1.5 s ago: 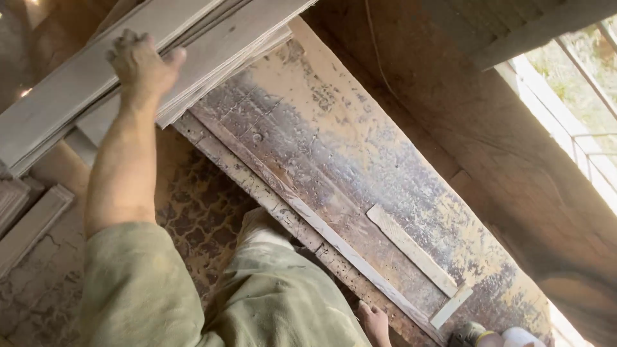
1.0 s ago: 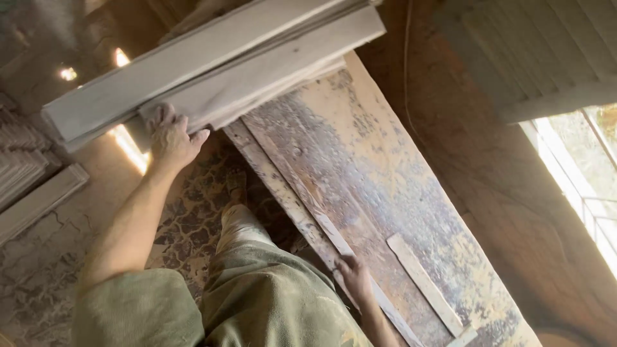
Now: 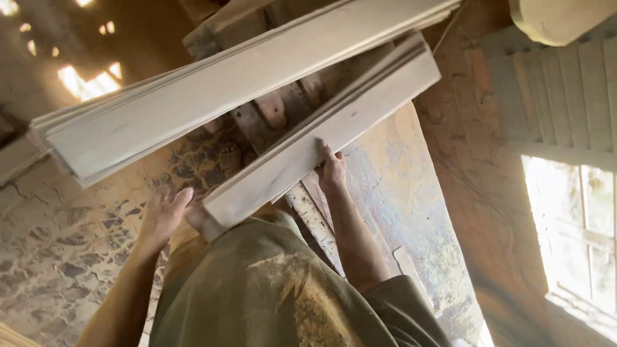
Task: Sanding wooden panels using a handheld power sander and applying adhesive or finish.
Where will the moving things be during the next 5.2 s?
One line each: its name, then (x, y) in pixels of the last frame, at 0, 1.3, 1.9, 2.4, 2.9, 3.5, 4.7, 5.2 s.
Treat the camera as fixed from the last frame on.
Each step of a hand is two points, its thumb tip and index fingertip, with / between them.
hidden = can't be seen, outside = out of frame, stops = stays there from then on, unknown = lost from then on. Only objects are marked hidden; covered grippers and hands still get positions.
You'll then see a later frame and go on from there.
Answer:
bundle of shorter pale wooden panels: (318, 140) (235, 242) outside outside outside outside outside outside
left hand: (193, 188)/(183, 188) (231, 329)/(209, 297) outside outside outside outside outside outside
right hand: (326, 140)/(325, 137) (237, 260)/(223, 233) outside outside outside outside outside outside

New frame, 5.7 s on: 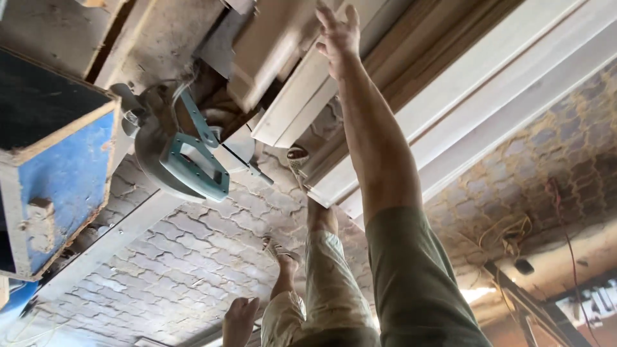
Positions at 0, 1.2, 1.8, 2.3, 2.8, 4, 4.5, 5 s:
bundle of shorter pale wooden panels: (273, 39) outside outside outside hidden hidden hidden hidden
right hand: (313, 17)/(343, 13) (344, 319)/(344, 309) outside (509, 322)/(505, 318) outside/(612, 275) outside outside outside

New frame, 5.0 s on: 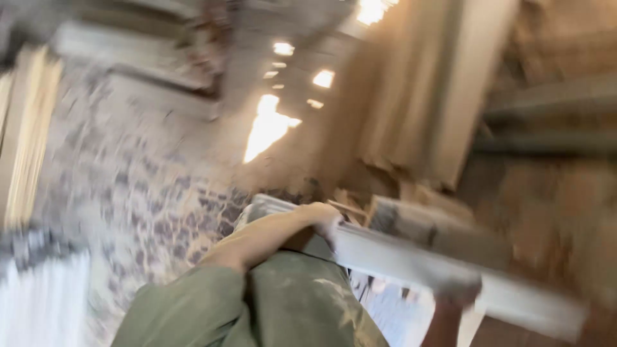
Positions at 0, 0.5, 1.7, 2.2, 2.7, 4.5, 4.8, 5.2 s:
bundle of long pale wooden panels: (415, 262) (327, 233) (72, 339) outside outside outside stops
left hand: (336, 249)/(343, 219) (225, 285)/(227, 254) outside outside outside outside outside outside

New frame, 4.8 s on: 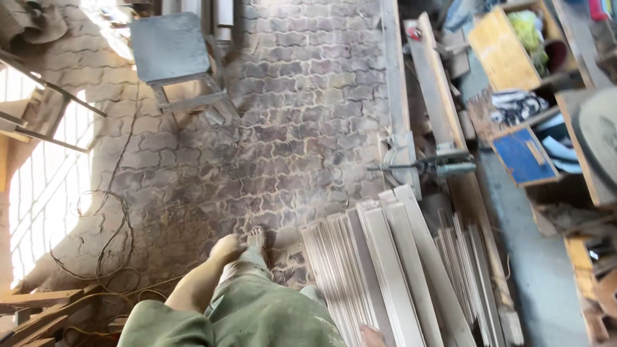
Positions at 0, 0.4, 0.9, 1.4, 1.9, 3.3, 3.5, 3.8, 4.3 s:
bundle of long grooved wooden panels: (224, 19) (224, 19) (224, 19) (224, 19) (224, 19) (230, 52) (241, 38) outside outside
left hand: (248, 243)/(243, 239) (197, 251)/(185, 249) (242, 150)/(230, 152) (266, 51)/(257, 57) outside (218, 35)/(224, 53) (229, 27)/(236, 42) outside outside

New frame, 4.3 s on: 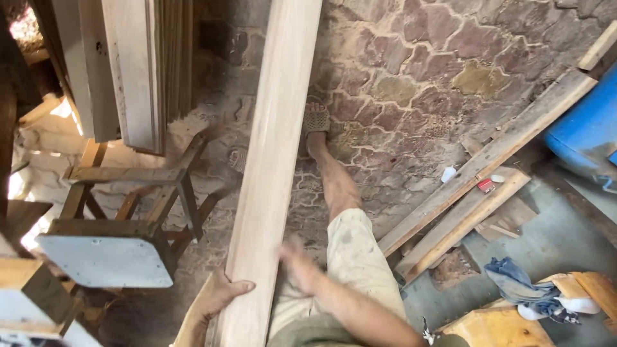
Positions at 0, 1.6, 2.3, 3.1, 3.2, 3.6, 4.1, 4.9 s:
bundle of long grooved wooden panels: (275, 154) (149, 292) outside outside outside outside outside outside
left hand: (253, 283)/(247, 255) outside outside outside outside outside outside outside
right hand: (274, 244)/(290, 234) outside outside outside outside outside outside outside

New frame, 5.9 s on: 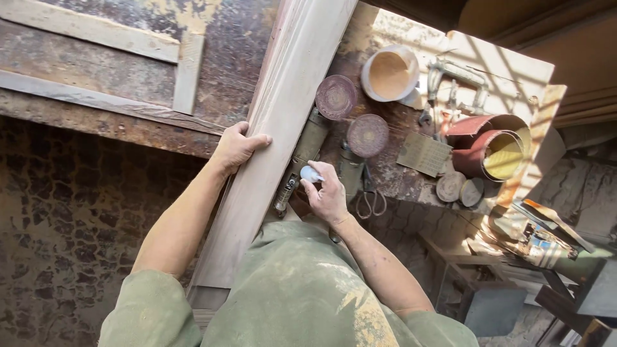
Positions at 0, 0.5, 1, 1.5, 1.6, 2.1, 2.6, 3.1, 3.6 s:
bundle of long grooved wooden panels: (278, 120) (294, 137) (281, 143) (266, 212) (281, 229) hidden hidden hidden hidden
small white glue bottle: (310, 174) (405, 179) (391, 158) (391, 158) (391, 158) hidden hidden hidden hidden
left hand: (268, 137)/(262, 129) (266, 194)/(242, 182) (250, 210)/(242, 206) (264, 237)/(239, 224) (283, 265)/(262, 251) (367, 339)/(365, 320) outside/(417, 340) outside outside
right hand: (304, 181)/(312, 162) (395, 180)/(410, 168) (379, 178)/(402, 165) (337, 318)/(335, 316) (327, 339)/(324, 341) outside outside outside outside

